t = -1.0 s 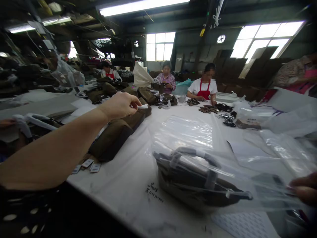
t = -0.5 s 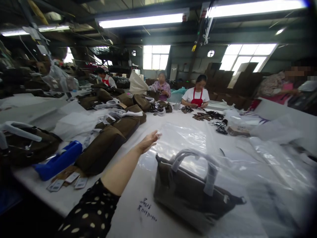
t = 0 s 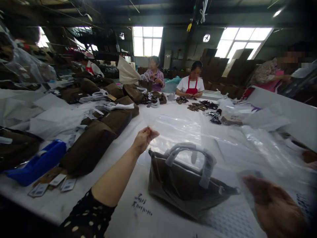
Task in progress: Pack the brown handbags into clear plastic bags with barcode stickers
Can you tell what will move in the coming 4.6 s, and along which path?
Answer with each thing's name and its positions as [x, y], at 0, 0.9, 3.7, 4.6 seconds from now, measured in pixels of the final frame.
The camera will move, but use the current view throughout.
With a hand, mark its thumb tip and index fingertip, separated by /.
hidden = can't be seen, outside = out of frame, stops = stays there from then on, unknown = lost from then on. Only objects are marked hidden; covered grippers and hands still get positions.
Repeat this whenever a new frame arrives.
brown handbag: [184, 184] [165, 196] [172, 174] [163, 188]
clear plastic bag: [191, 169] [164, 218] [174, 183] [158, 202]
small barcode sticker: hidden hidden [238, 191] [143, 161]
left hand: [151, 128]/[152, 133] [131, 212]/[122, 222] unknown
right hand: [266, 187]/[261, 184] outside [242, 192]/[241, 197] [145, 160]/[148, 162]

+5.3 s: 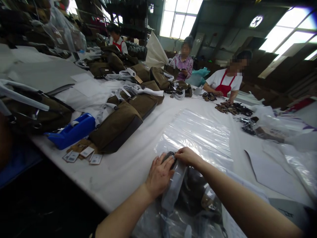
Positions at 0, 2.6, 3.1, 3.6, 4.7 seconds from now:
brown handbag: [187, 195] [204, 206] [201, 185] [194, 169] [196, 183]
clear plastic bag: [183, 208] [214, 194] [210, 174] [196, 184] [194, 204]
left hand: [172, 171]/[175, 160] [175, 186]/[170, 172] [178, 116]/[177, 125] [170, 184]/[166, 190] [185, 188]/[180, 187]

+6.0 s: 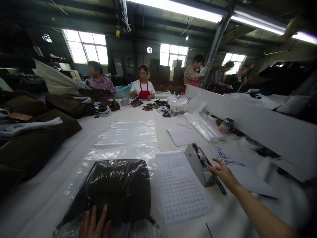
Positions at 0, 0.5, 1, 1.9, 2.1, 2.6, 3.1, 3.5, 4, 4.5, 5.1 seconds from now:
brown handbag: [116, 192] [114, 197] [113, 198] [118, 196] [121, 219] [118, 218] [126, 208] [126, 215] [124, 212] [123, 210] [122, 214]
clear plastic bag: [116, 198] [114, 217] [111, 222] [116, 214] outside outside [120, 228] [122, 232] [121, 228] [120, 224] [117, 232]
left hand: [106, 222]/[104, 208] [107, 224]/[96, 211] [93, 234]/[87, 215] outside outside outside outside outside unknown
right hand: [210, 167]/[212, 160] [213, 184]/[222, 191] [88, 220]/[92, 212] outside outside outside outside/[105, 229] [182, 190]/[182, 182] [212, 167]/[214, 161] [220, 189]/[230, 193] [105, 228]/[106, 221]

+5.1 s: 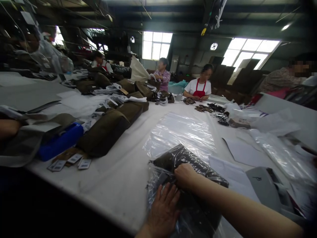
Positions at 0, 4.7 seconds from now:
brown handbag: [103, 133] [160, 167]
left hand: [176, 210]/[180, 191] [221, 116]/[212, 123]
right hand: [178, 183]/[177, 178] [243, 198]/[238, 189]

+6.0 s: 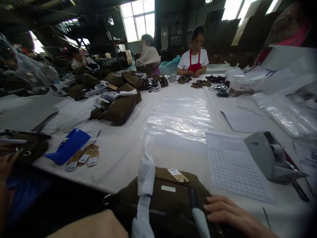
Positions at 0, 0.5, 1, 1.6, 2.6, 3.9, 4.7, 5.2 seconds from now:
brown handbag: [166, 202] [160, 182] [175, 177] [177, 183] [181, 168] hidden hidden hidden
clear plastic bag: [178, 122] [178, 122] [178, 122] [178, 122] [178, 122] [174, 121] [174, 113] [176, 114]
left hand: [138, 208]/[149, 191] [147, 175]/[152, 167] [151, 164]/[153, 152] [155, 177]/[150, 159] [183, 177]/[183, 156] [167, 129]/[164, 132] [158, 127]/[158, 127] [157, 121]/[157, 124]
right hand: outside/[209, 226] [179, 181]/[172, 176] [194, 166]/[199, 153] [199, 175]/[209, 159] [184, 169]/[179, 156] [188, 138]/[186, 143] [186, 134]/[185, 130] [194, 126]/[194, 127]

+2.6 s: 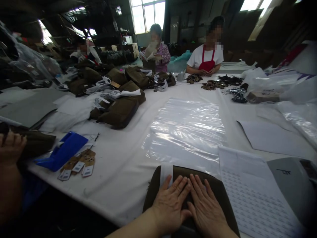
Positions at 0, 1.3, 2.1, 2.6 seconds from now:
clear plastic bag: [184, 134] [181, 133] [181, 123] [184, 125]
left hand: [192, 218]/[192, 188] [171, 142]/[167, 144] [161, 138]/[161, 139] [160, 131]/[160, 134]
right hand: [191, 201]/[186, 183] [196, 155]/[193, 159] [193, 148]/[193, 144] [204, 140]/[204, 141]

